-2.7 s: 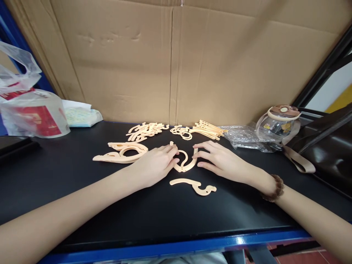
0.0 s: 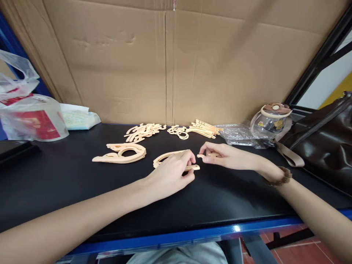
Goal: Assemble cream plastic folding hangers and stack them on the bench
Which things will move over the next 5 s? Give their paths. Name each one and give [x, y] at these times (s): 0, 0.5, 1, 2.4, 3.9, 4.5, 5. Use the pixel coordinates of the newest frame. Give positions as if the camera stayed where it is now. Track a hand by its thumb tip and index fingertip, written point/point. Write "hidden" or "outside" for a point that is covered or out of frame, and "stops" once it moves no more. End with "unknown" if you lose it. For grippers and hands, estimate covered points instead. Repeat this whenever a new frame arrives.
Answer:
cream folding hanger: [171, 160] [168, 155] [168, 157] [175, 160] [187, 161] [187, 163] [185, 164]
cream hanger end clip: [210, 155] [207, 158] [205, 162] [212, 161] [211, 157] hidden hidden
left hand: [189, 170]/[192, 167] [194, 163]/[192, 167] [193, 164]/[192, 170] [198, 171]/[197, 169] [166, 166]/[190, 153] [175, 169]/[198, 146] [179, 168]/[184, 157]
right hand: [204, 158]/[202, 159] [203, 161]/[199, 167] [200, 168]/[199, 177] [205, 173]/[205, 168] [209, 160]/[204, 156] [194, 175]/[190, 160] [197, 175]/[191, 161]

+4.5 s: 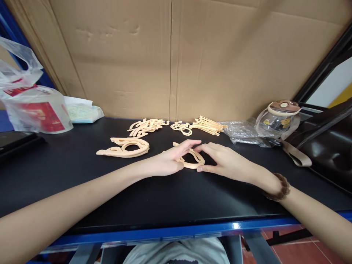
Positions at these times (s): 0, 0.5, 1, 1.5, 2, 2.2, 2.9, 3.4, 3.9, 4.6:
cream folding hanger: [190, 159] [189, 160] [176, 146] [126, 143] stops
pair of cream hanger end clips: hidden hidden hidden hidden hidden hidden hidden [140, 125] [145, 114] [186, 162]
left hand: [179, 165]/[203, 142] [183, 164]/[188, 153] [171, 160]/[175, 139] [119, 150]/[133, 137] [122, 148]/[135, 137] [122, 152]/[135, 139] unknown
right hand: [198, 171]/[194, 156] [201, 171]/[195, 157] [204, 156]/[200, 141] [201, 162]/[196, 156] [201, 163]/[197, 158] [201, 163]/[197, 159] [201, 164]/[196, 159] [202, 165]/[195, 159] [202, 165]/[195, 159] [198, 139]/[197, 138]

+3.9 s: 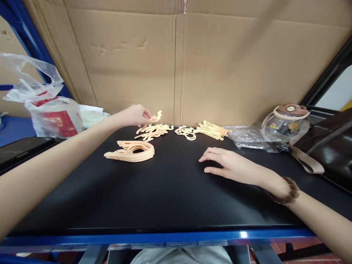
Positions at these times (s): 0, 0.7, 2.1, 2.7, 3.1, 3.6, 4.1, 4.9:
pair of cream hanger end clips: [151, 120] [190, 167] [189, 167] [189, 168] [189, 169] [189, 169] [193, 180] [193, 180]
cream hanger hook: hidden hidden [184, 141] [197, 165] stops
cream curved hanger arm: hidden hidden hidden hidden [214, 128] [207, 132] [195, 153] [198, 160]
left hand: [152, 125]/[152, 123] [182, 167]/[186, 168] [176, 167]/[177, 170] [181, 165]/[183, 161] [181, 167]/[182, 164] [186, 161]/[183, 160] [187, 162]/[193, 163] [185, 159]/[188, 159]
right hand: [206, 170]/[199, 164] [202, 144]/[201, 142] [192, 138]/[194, 140] [211, 129]/[211, 126] [214, 128]/[214, 127] [206, 134]/[209, 133] [198, 157]/[194, 151] [223, 129]/[221, 125]

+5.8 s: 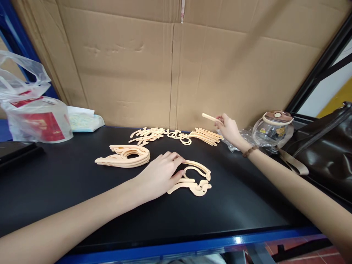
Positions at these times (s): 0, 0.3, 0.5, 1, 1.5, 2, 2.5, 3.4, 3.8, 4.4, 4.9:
cream hanger hook: [195, 170] [195, 170] [195, 170] [195, 170] [195, 170] [195, 170] [195, 170] [202, 172] [208, 143] [207, 136] [202, 139]
cream curved hanger arm: [214, 120] [207, 134] [207, 133] [190, 163] [192, 162] [191, 159] [191, 159] [189, 158] [186, 156] [186, 154] [184, 157]
left hand: [184, 170]/[186, 165] [184, 168]/[186, 166] [182, 165]/[186, 168] [180, 166]/[183, 159] [176, 164]/[185, 163] [175, 164]/[184, 161] [179, 162]/[184, 160] [182, 163]/[185, 159] [179, 157]/[182, 160] [174, 152]/[174, 160] [183, 158]/[171, 164]
right hand: [216, 123]/[214, 121] [207, 136]/[207, 136] [208, 137]/[208, 137] [198, 165]/[195, 161] [207, 177]/[201, 167] [203, 167]/[204, 166] [204, 162]/[205, 163] [208, 169]/[209, 170] [209, 146]/[212, 148] [209, 139]/[211, 141] [203, 144]/[206, 145]

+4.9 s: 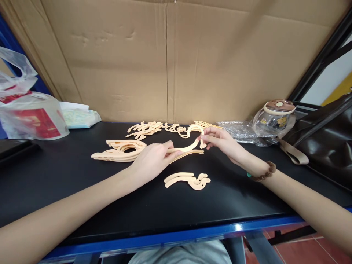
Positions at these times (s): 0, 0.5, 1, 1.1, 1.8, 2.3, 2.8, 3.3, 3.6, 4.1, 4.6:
cream hanger hook: [198, 131] [188, 141] [190, 139] [189, 142] [189, 145] [191, 152] [196, 151] [201, 150] [201, 148] [202, 148] [194, 136]
cream curved hanger arm: [180, 150] [171, 155] [166, 164] [166, 165] [170, 166] [171, 171] [171, 172] [170, 172] [170, 170] [172, 171] [168, 160]
left hand: [180, 151]/[168, 157] [187, 159]/[175, 163] [188, 165]/[181, 165] [189, 166]/[181, 166] [194, 167]/[188, 161] [195, 174]/[191, 170] [195, 175]/[185, 177] [195, 173]/[188, 171] [196, 173]/[189, 171] [200, 173]/[190, 172] [191, 153]/[187, 162]
right hand: [200, 137]/[203, 137] [192, 149]/[194, 149] [194, 147]/[194, 145] [195, 147]/[192, 137] [194, 154]/[189, 148] [194, 163]/[195, 158] [194, 164]/[203, 156] [198, 162]/[203, 154] [200, 162]/[209, 153] [202, 161]/[212, 152] [201, 136]/[197, 126]

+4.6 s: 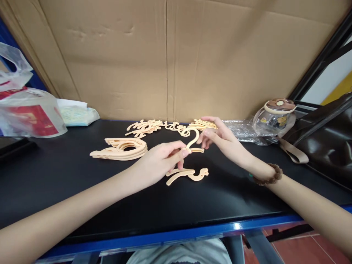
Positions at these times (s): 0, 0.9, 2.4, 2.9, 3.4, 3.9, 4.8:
cream hanger hook: [194, 135] [175, 131] [183, 140] [183, 142] [184, 141] [183, 140] [186, 137]
cream curved hanger arm: [193, 150] [198, 133] [196, 153] [198, 155] [198, 150] [199, 155] [199, 154]
cream curved hanger arm: [168, 159] [156, 168] [160, 174] [160, 173] [160, 174] [159, 174] [162, 169]
left hand: [191, 152]/[187, 161] [180, 144]/[185, 144] [186, 152]/[190, 153] [185, 151]/[190, 155] [187, 154]/[191, 155] [187, 152]/[188, 152] [187, 151]/[190, 150]
right hand: [202, 135]/[198, 124] [213, 121]/[211, 121] [193, 164]/[195, 153] [192, 163]/[193, 158] [196, 159]/[193, 153] [196, 163]/[195, 158] [197, 163]/[196, 156]

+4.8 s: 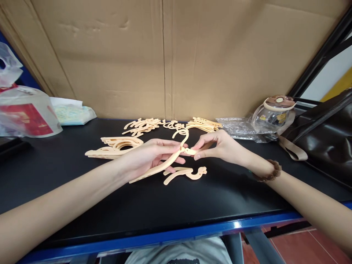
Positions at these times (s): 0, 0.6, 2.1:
cream curved hanger arm: [197, 152] [197, 154] [227, 147]
cream curved hanger arm: [159, 168] [161, 170] [172, 150]
right hand: [195, 161]/[194, 154] [194, 163]/[193, 157] [191, 151]/[186, 141]

